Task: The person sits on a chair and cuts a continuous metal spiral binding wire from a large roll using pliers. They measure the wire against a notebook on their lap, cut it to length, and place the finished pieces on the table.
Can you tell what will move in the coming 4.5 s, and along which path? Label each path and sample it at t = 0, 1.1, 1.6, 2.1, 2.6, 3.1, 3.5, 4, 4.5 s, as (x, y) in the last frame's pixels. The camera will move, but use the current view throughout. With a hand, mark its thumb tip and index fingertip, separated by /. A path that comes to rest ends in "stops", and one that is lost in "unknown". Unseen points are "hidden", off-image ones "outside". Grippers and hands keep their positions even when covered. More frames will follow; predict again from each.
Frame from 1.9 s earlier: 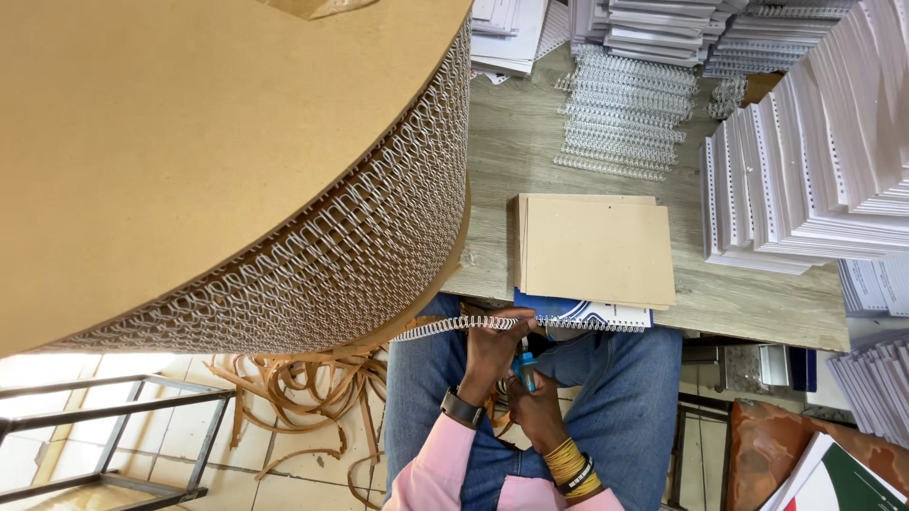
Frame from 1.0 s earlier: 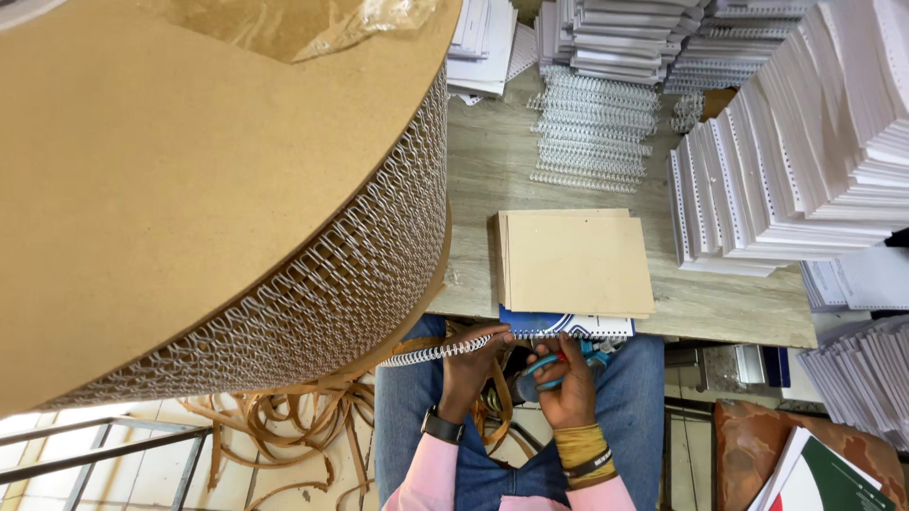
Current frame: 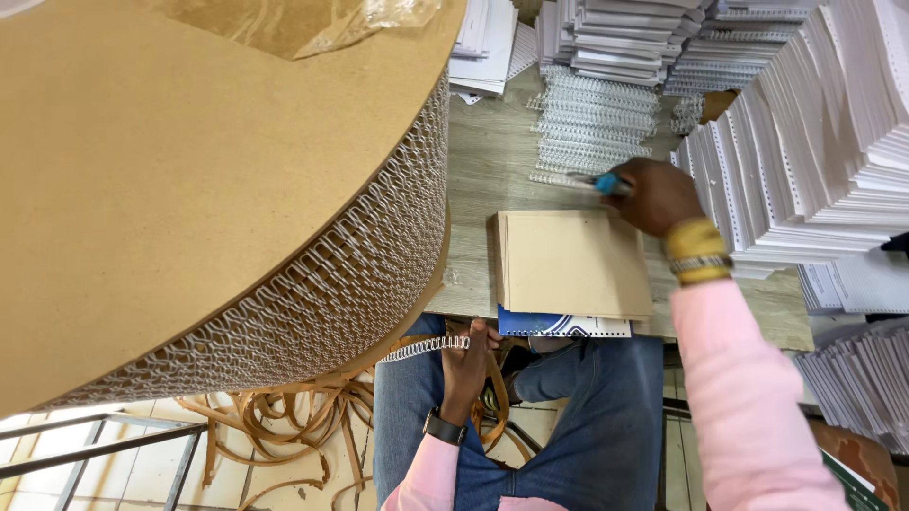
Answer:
blue-handled cutting pliers: (604, 183) (634, 192) (585, 181) (567, 370) (636, 371) (626, 363) (621, 359) (515, 386) (512, 379)
long strand of spiral binding wire: (429, 345) (450, 370) (442, 366) (452, 377) (498, 365) (473, 345) (474, 340) (469, 335) (440, 342)
short piece of spiral binding wire: (585, 182) (604, 205) (580, 184) (587, 187) stops
left hand: (476, 327)/(500, 348) (487, 358)/(528, 365) (477, 355)/(518, 364) (492, 375)/(527, 352) (434, 361)/(451, 366) (457, 367)/(456, 358) (474, 353)/(470, 370) (497, 337)/(506, 338) (504, 340)/(508, 338)
right hand: (606, 212)/(608, 195) (627, 216)/(624, 204) (601, 203)/(594, 194) (542, 392)/(542, 376) (620, 362)/(617, 368) (612, 354)/(607, 362) (609, 348)/(605, 357) (510, 415)/(511, 402) (500, 400)/(507, 395)

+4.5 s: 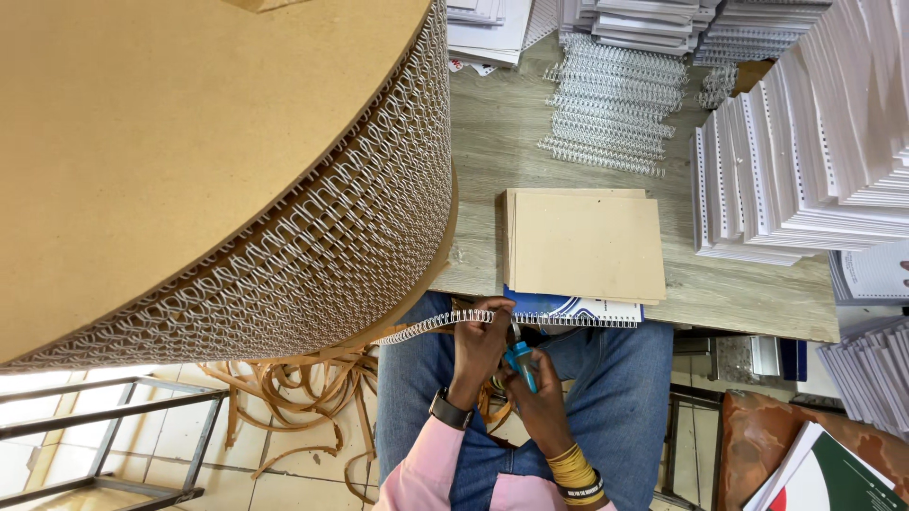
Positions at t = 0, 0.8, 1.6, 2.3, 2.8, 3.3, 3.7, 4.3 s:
blue-handled cutting pliers: (520, 358) (583, 345) (602, 146) (587, 376) (642, 346) (635, 340) (529, 372) (524, 355)
long strand of spiral binding wire: (447, 318) (442, 333) (433, 332) (472, 366) (480, 326) (476, 313) (467, 315) (444, 317)
short piece of spiral binding wire: (575, 321) (580, 321) (586, 156) (594, 175) stops
left hand: (512, 318)/(517, 316) (525, 326)/(526, 322) (498, 315)/(505, 320) (529, 363)/(554, 365) (469, 347)/(477, 334) (496, 322)/(477, 357) (510, 316)/(523, 311) (511, 316)/(526, 310)
right hand: (507, 378)/(514, 373) (571, 328)/(565, 333) (612, 172)/(615, 167) (557, 378)/(567, 385) (628, 335)/(624, 341) (626, 325)/(618, 335) (522, 396)/(531, 380) (522, 384)/(524, 360)

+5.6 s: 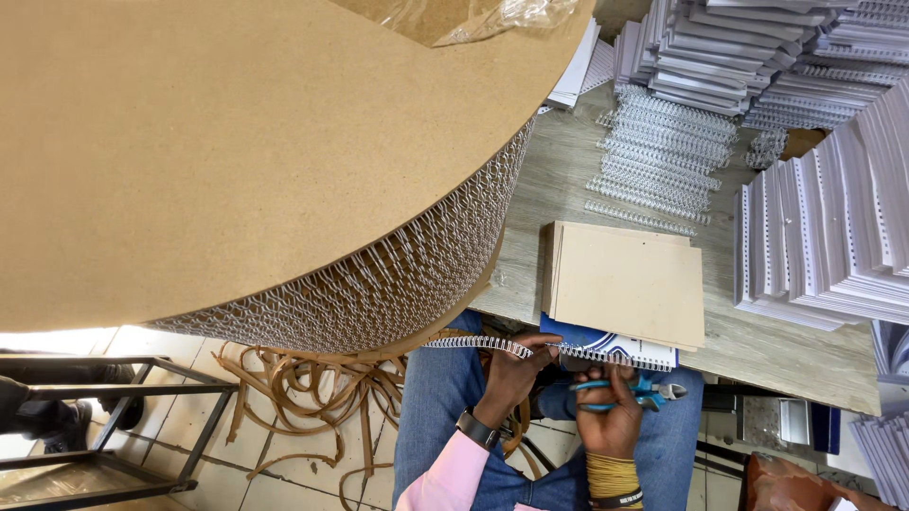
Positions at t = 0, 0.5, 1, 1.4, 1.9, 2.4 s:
blue-handled cutting pliers: (635, 390) (631, 386) (741, 306) (626, 203) (656, 274) (660, 280)
long strand of spiral binding wire: (480, 342) (477, 344) (470, 343) (470, 340) (467, 341) (461, 394)
short piece of spiral binding wire: (611, 359) (610, 357) (713, 274) (629, 206) (645, 216) (645, 216)
left hand: (558, 356)/(563, 348) (549, 360)/(558, 352) (523, 355)/(539, 349) (517, 352)/(530, 345) (516, 339)/(523, 336) (529, 452)/(524, 434)
right hand: (620, 375)/(628, 382) (617, 366)/(609, 372) (707, 301)/(697, 285) (637, 228)/(639, 219) (643, 303)/(671, 283) (474, 441)/(472, 403)

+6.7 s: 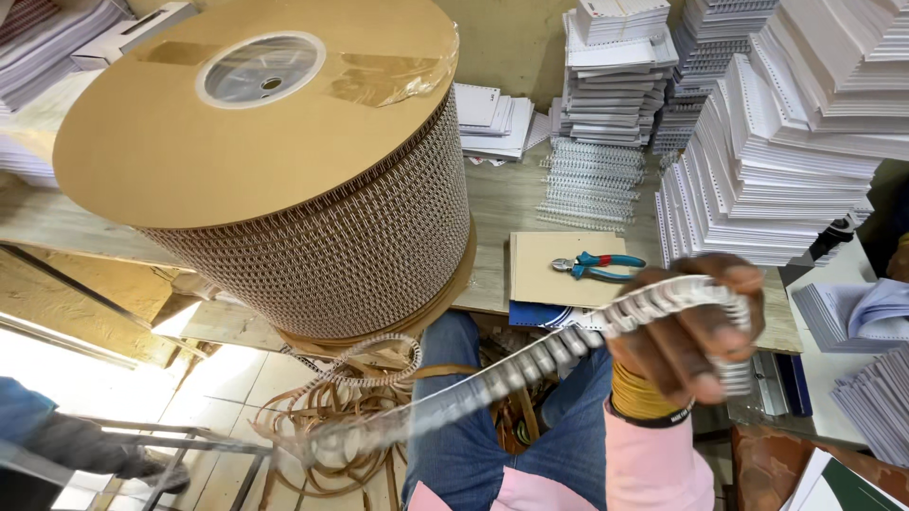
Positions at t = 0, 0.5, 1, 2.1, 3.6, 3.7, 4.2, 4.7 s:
blue-handled cutting pliers: (592, 265) (592, 265) (592, 265) (592, 265) (536, 373) (530, 377) stops
long strand of spiral binding wire: (533, 362) (528, 449) (539, 417) (500, 360) (491, 343) (487, 341) (475, 344) (464, 352)
right hand: (740, 331)/(746, 289) (729, 348)/(680, 334) (671, 392)/(641, 385) (605, 362)/(599, 364) (544, 394)/(532, 393) (537, 409)/(526, 407) (529, 403)/(527, 410) (515, 394)/(510, 397)

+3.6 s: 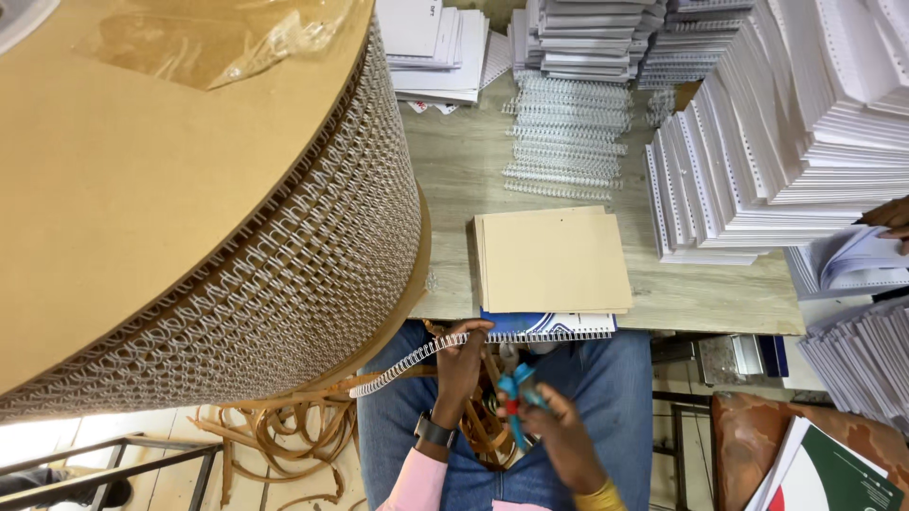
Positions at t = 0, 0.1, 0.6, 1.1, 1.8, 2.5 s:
blue-handled cutting pliers: (516, 392) (506, 388) (500, 376) (503, 377) (553, 358) (586, 201)
long strand of spiral binding wire: (454, 339) (449, 338) (435, 343) (423, 357) stops
short piece of spiral binding wire: hidden hidden (555, 333) (555, 333) (553, 332) (555, 203)
left hand: (482, 337)/(494, 333) (481, 335)/(494, 335) (484, 336)/(497, 335) (504, 342)/(503, 333) (503, 347)/(506, 341) (494, 337)/(495, 330)
right hand: (523, 403)/(507, 398) (513, 412)/(501, 411) (503, 402)/(502, 411) (486, 392)/(480, 395) (543, 342)/(537, 349) (583, 212)/(586, 210)

